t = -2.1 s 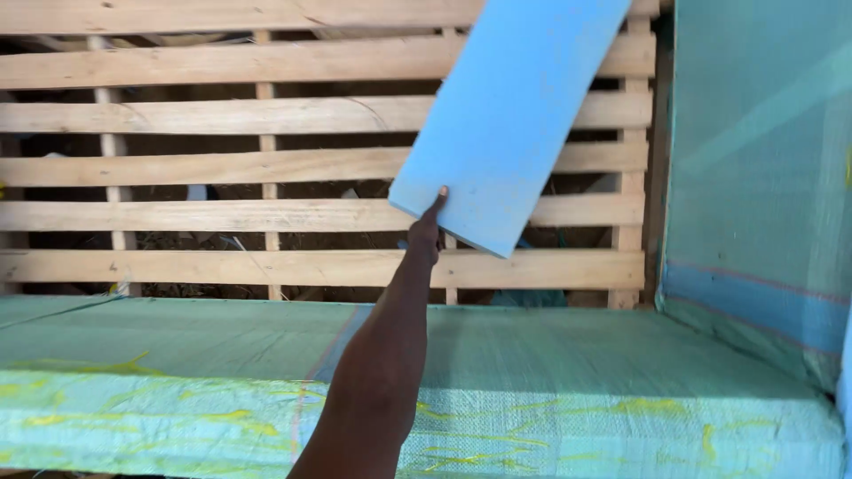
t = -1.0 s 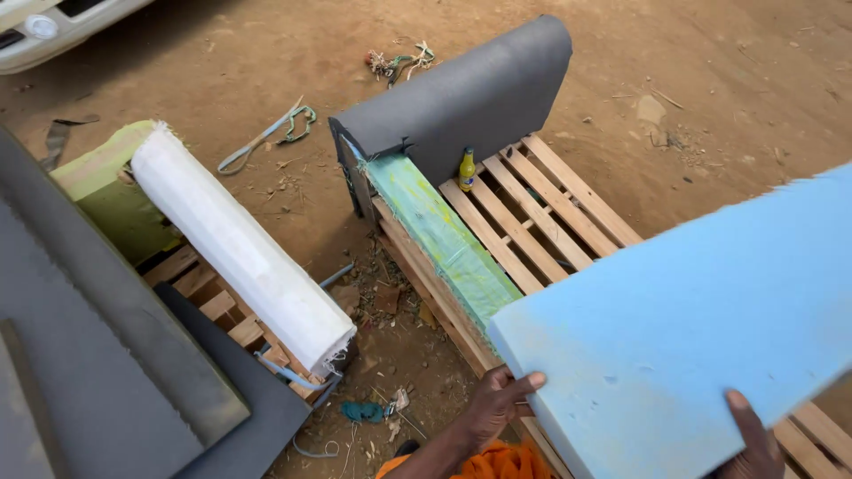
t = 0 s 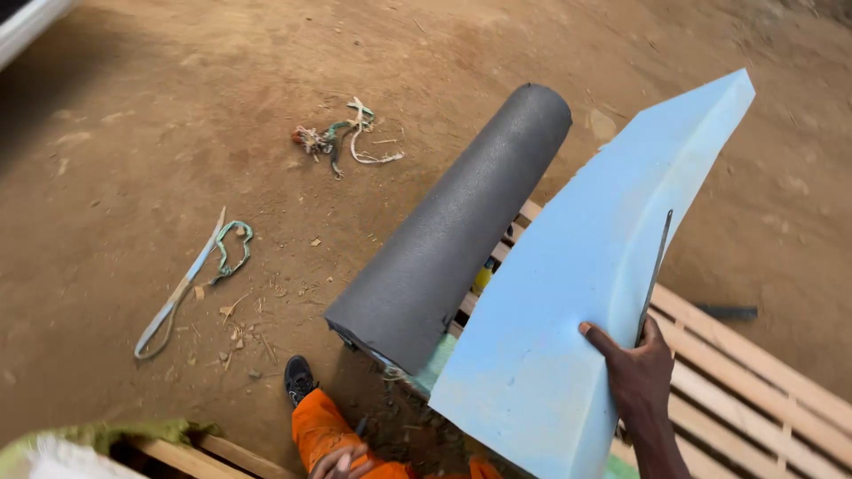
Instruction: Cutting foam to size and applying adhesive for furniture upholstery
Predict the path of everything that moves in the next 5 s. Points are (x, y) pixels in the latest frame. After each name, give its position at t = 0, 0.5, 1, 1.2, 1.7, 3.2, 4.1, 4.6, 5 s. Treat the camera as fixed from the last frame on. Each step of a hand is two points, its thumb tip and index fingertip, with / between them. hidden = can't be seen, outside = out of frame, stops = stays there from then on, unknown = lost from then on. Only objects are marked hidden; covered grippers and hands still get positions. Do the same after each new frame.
light blue foam slab: (586, 273) (525, 186) (479, 190) (473, 179) (486, 128) (526, 41) (526, 41) (539, 11) (526, 69)
hacksaw blade: (655, 275) (556, 212) (487, 235) (466, 243) (436, 272) (542, 14) (549, 4) (584, 0) outside
left hand: (344, 453)/(356, 436) (175, 302)/(193, 293) (337, 172)/(350, 189) (393, 137)/(406, 158) (490, 76)/(504, 53) (567, 2)/(548, 8) outside outside outside
right hand: (584, 320)/(619, 309) (471, 270)/(552, 269) (417, 286)/(486, 279) (402, 291)/(465, 281) (356, 306)/(429, 299) (536, 17)/(521, 28) (543, 14)/(529, 28) (559, 11)/(549, 26) (566, 11)/(570, 26)

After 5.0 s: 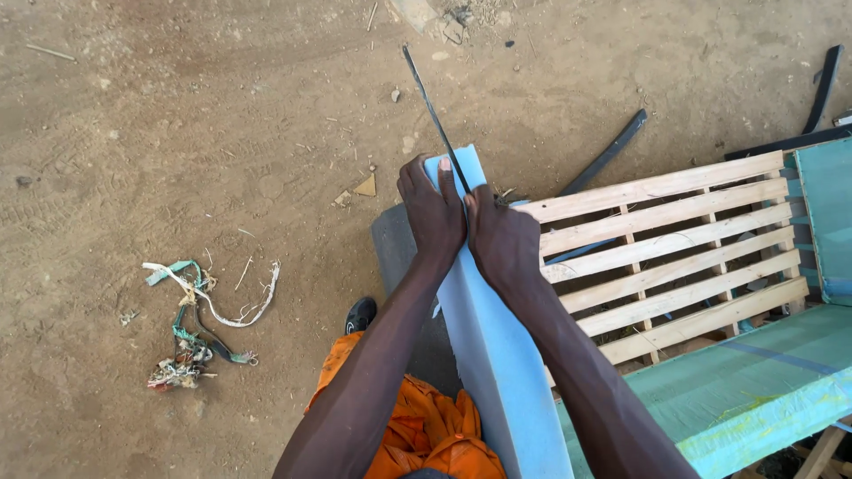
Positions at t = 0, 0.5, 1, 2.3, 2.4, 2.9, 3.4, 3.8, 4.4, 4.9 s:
light blue foam slab: (493, 326) (489, 335) (492, 343) (495, 370) (495, 378) (518, 412) (518, 423) (514, 424) outside outside
hacksaw blade: (441, 130) (456, 181) (488, 259) (505, 327) (508, 345) (532, 394) (543, 443) outside outside outside
left hand: (440, 162)/(428, 153) (438, 163)/(429, 160) (442, 163)/(427, 154) (464, 243)/(485, 225) (463, 246)/(484, 230) (531, 415)/(548, 395) (515, 407)/(542, 392) (513, 393)/(542, 379) outside/(570, 469) outside
right hand: (467, 199)/(482, 207) (477, 243)/(489, 251) (496, 293)/(503, 292) (518, 359)/(520, 339) (525, 380)/(525, 356) (538, 421)/(542, 412) outside/(549, 477) outside outside outside

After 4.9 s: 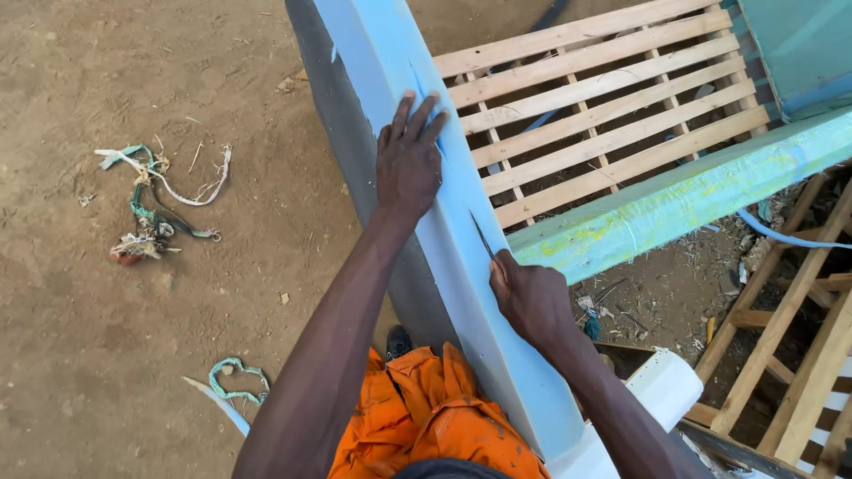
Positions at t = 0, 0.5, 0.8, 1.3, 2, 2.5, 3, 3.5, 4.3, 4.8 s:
light blue foam slab: (446, 193) (446, 199) (443, 201) (449, 222) (456, 243) (468, 241) (467, 229) (471, 229) (444, 194) (436, 122)
hacksaw blade: (482, 237) (498, 292) (499, 298) (506, 327) (524, 361) (540, 408) (547, 453) (540, 454) (537, 309) (535, 227)
left hand: (428, 143)/(446, 113) (422, 145)/(442, 115) (426, 139)/(441, 112) (501, 304)/(507, 291) (490, 313)/(515, 294) (481, 309)/(518, 292) (475, 309)/(514, 291) (477, 307)/(517, 288) (491, 312)/(524, 283) (452, 249)/(452, 223)
right hand: (489, 260)/(499, 262) (506, 317)/(516, 318) (507, 330)/(514, 326) (515, 350)/(524, 356) (526, 385)/(540, 391) (547, 436)/(547, 420) outside outside unknown

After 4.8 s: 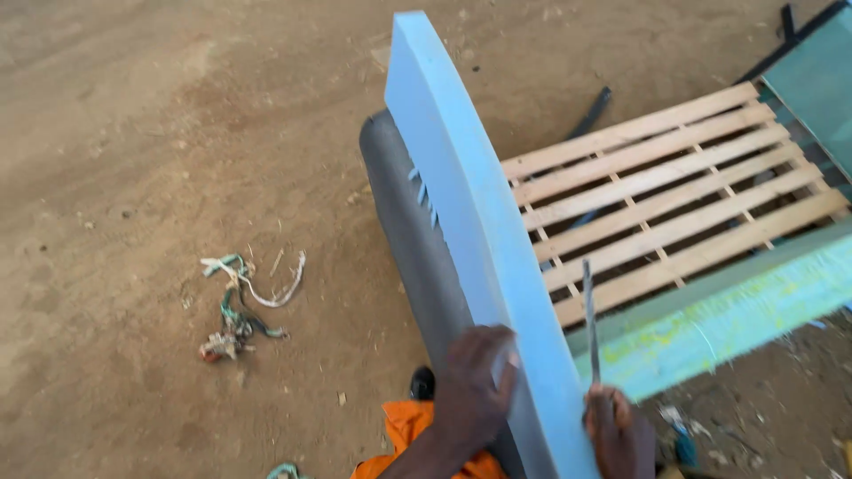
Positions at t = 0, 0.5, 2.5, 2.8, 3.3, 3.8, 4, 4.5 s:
light blue foam slab: (486, 239) (487, 216) (432, 149) (415, 133) (413, 126) (416, 129) (401, 114) (408, 128)
hacksaw blade: (591, 326) (588, 384) (484, 72) outside (371, 23) (401, 81) (411, 89) (405, 89)
left hand: (507, 355)/(506, 329) (477, 238)/(455, 235) (377, 25)/(374, 39) (361, 19)/(364, 35) (361, 21)/(360, 31) (355, 24)/(356, 34) (358, 11)/(353, 15) (382, 60)/(391, 51)
right hand: (601, 390)/(587, 416) (616, 395)/(613, 399) (461, 115)/(460, 126) (388, 47)/(401, 58) (390, 56)/(406, 63) (404, 89)/(416, 95) (414, 100)/(427, 105) (413, 99)/(420, 97)

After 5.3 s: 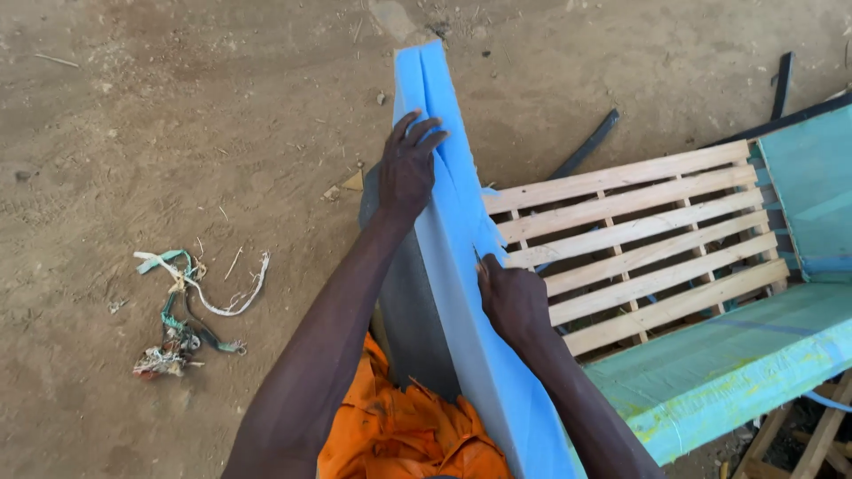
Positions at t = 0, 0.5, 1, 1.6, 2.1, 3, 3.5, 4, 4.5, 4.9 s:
light blue foam slab: (463, 259) (486, 301) (494, 341) (498, 347) (517, 372) (523, 418) (529, 464) outside outside outside
hacksaw blade: (477, 255) (495, 305) (519, 375) (530, 405) (553, 466) outside outside outside outside outside
left hand: (430, 148)/(448, 135) (490, 274)/(498, 265) (483, 309)/(503, 292) (482, 309)/(503, 294) (527, 416)/(544, 407) (522, 466)/(550, 451) (514, 449)/(546, 438) outside outside outside
right hand: (485, 278)/(491, 273) (504, 332)/(508, 323) (532, 400)/(534, 381) (537, 429)/(542, 425) outside outside outside outside outside outside

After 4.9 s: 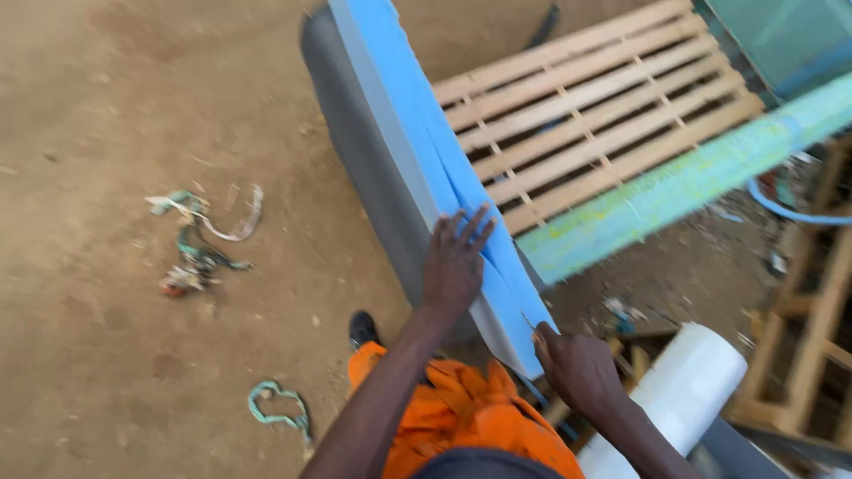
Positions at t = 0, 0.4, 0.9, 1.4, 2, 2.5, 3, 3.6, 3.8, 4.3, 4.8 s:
light blue foam slab: (429, 160) (436, 151) (436, 145) (481, 206) (492, 227) (452, 164) (454, 148) (412, 44) (410, 51) (378, 3) outside
hacksaw blade: (530, 323) (533, 341) (522, 329) (566, 367) (546, 349) (590, 456) (535, 134) (456, 43) (435, 19) outside outside
left hand: (476, 246)/(494, 217) (479, 247)/(498, 215) (506, 290)/(508, 267) (517, 288)/(530, 268) (507, 277)/(532, 255) (505, 281)/(526, 261) (528, 288)/(532, 266) outside outside outside outside
right hand: (538, 343)/(544, 334) (541, 370)/(552, 370) (531, 358)/(538, 357) (571, 397)/(574, 384) (549, 368)/(557, 364) outside/(604, 472) (544, 227)/(539, 229) unknown

